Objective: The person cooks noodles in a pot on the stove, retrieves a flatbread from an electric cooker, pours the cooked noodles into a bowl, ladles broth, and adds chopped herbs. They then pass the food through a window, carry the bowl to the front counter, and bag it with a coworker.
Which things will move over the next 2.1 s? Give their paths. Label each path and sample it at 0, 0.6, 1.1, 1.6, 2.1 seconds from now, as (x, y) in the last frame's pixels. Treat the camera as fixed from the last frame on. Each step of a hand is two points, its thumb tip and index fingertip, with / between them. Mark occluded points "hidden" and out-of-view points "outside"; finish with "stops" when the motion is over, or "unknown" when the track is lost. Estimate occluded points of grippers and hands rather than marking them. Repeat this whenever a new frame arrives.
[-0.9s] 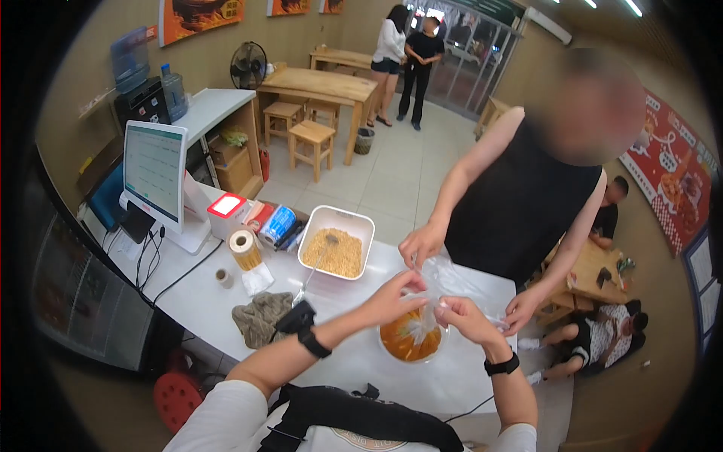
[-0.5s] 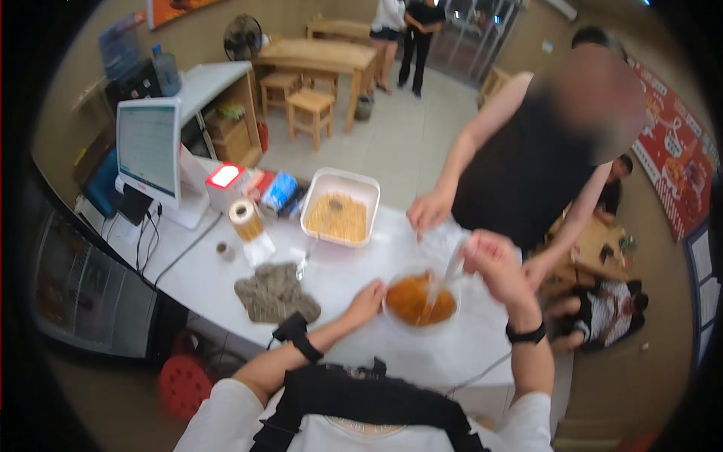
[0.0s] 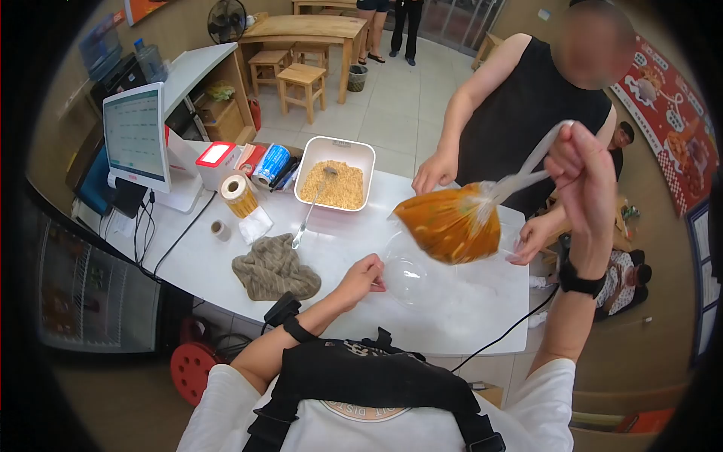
clear plastic bag of noodle soup: (452, 223) (481, 219) (462, 232) (449, 229) (446, 228)
clear plastic bowl: (421, 267) (366, 265) (357, 259) stops
translucent plastic carrier bag: (497, 235) (497, 235) (466, 218) (437, 207) (424, 201)
left hand: (381, 263)/(382, 272) (324, 264)/(326, 274) (305, 268)/(310, 279) (300, 296)/(300, 294) (299, 298)/(300, 296)
right hand: (580, 127)/(564, 135) (536, 158)/(528, 165) (485, 195)/(479, 193) (473, 192)/(469, 191) (484, 191)/(479, 192)

